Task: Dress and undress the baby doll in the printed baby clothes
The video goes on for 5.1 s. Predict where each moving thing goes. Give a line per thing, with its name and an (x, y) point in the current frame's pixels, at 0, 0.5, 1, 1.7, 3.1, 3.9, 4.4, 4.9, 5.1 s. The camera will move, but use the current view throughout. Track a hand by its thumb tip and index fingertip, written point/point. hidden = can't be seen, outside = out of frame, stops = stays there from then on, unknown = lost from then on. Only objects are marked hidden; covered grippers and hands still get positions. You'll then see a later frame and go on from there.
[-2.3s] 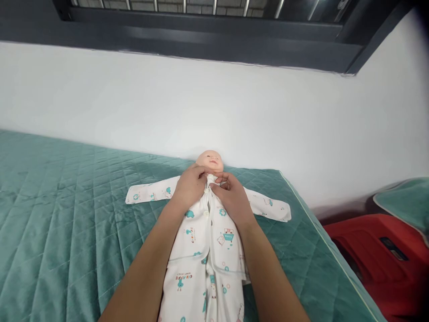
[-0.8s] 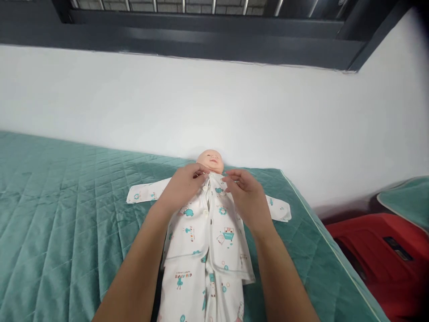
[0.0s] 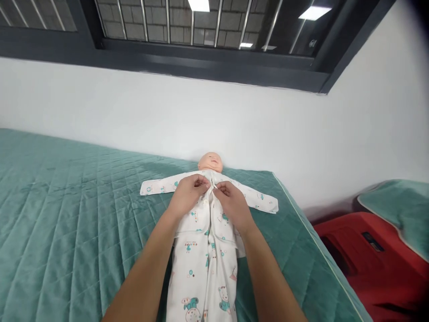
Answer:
left hand: (210, 185)/(211, 186) (211, 187)/(213, 188) (212, 188)/(211, 188) (209, 188)/(210, 185) (206, 188)/(206, 183) (207, 194)/(205, 201) (205, 205)/(204, 207) stops
right hand: (214, 189)/(215, 191) (217, 190)/(215, 187) (210, 192)/(212, 188) (207, 193)/(210, 186) (207, 194)/(209, 184) (213, 206)/(219, 210) (211, 212)/(215, 213) (217, 217)/(215, 213) (217, 212)/(222, 214)

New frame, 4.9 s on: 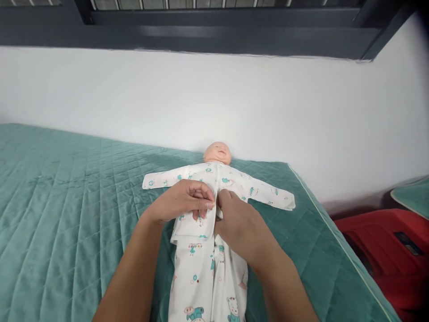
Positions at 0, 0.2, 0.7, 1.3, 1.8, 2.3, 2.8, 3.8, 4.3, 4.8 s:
left hand: (214, 204)/(213, 204) (214, 203)/(212, 204) (216, 204)/(215, 204) (217, 204)/(215, 204) (218, 207)/(214, 206) (206, 210)/(213, 206) (206, 208)/(215, 200) (208, 189)/(210, 196) (215, 181)/(220, 177) (214, 181)/(223, 182)
right hand: (224, 216)/(223, 212) (224, 211)/(231, 214) (220, 203)/(223, 209) (220, 195)/(220, 207) (220, 191)/(223, 201) (219, 193)/(223, 200) (219, 192)/(223, 200) (235, 177)/(231, 179) (222, 183)/(224, 172) (220, 188)/(222, 172)

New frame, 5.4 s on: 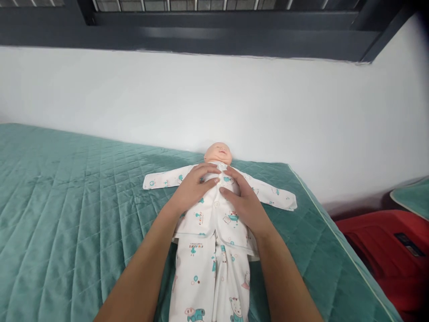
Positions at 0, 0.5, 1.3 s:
left hand: (219, 179)/(223, 173) (192, 172)/(193, 166) (148, 194)/(148, 182)
right hand: (222, 187)/(224, 172) (238, 181)/(237, 171) (268, 234)/(271, 212)

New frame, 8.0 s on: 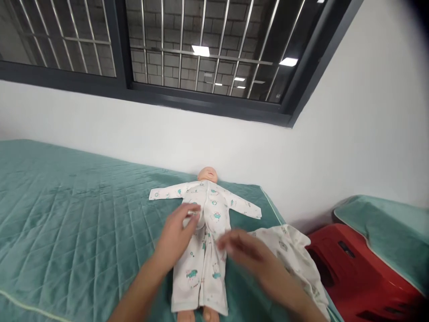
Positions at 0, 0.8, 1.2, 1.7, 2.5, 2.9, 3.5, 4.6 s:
left hand: (198, 214)/(202, 209) (206, 182)/(211, 180) (206, 183)/(212, 180) (207, 183)/(211, 180) (206, 182)/(211, 180) (206, 185)/(211, 187) (209, 191)/(210, 192) (206, 204)/(208, 207)
right hand: (228, 240)/(222, 239) (213, 186)/(211, 182) (212, 187)/(209, 183) (213, 186)/(210, 180) (211, 187)/(210, 179) unknown

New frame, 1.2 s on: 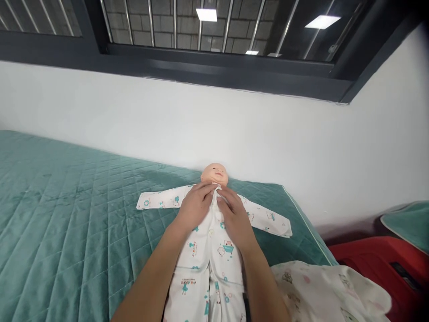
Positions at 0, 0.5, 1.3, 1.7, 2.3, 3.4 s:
left hand: (212, 191)/(220, 185) (212, 191)/(219, 185) (212, 190)/(219, 185) (212, 195)/(219, 198) (215, 207)/(217, 207) (210, 233)/(215, 234)

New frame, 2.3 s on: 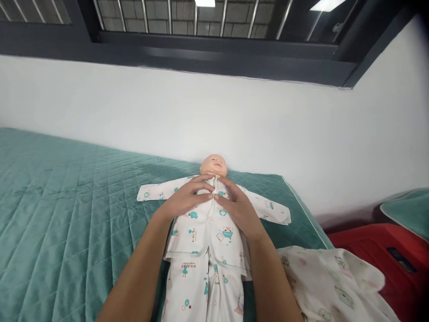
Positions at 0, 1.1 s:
left hand: (213, 196)/(215, 196) (209, 220)/(213, 221)
right hand: (216, 193)/(217, 177) (215, 221)/(226, 191)

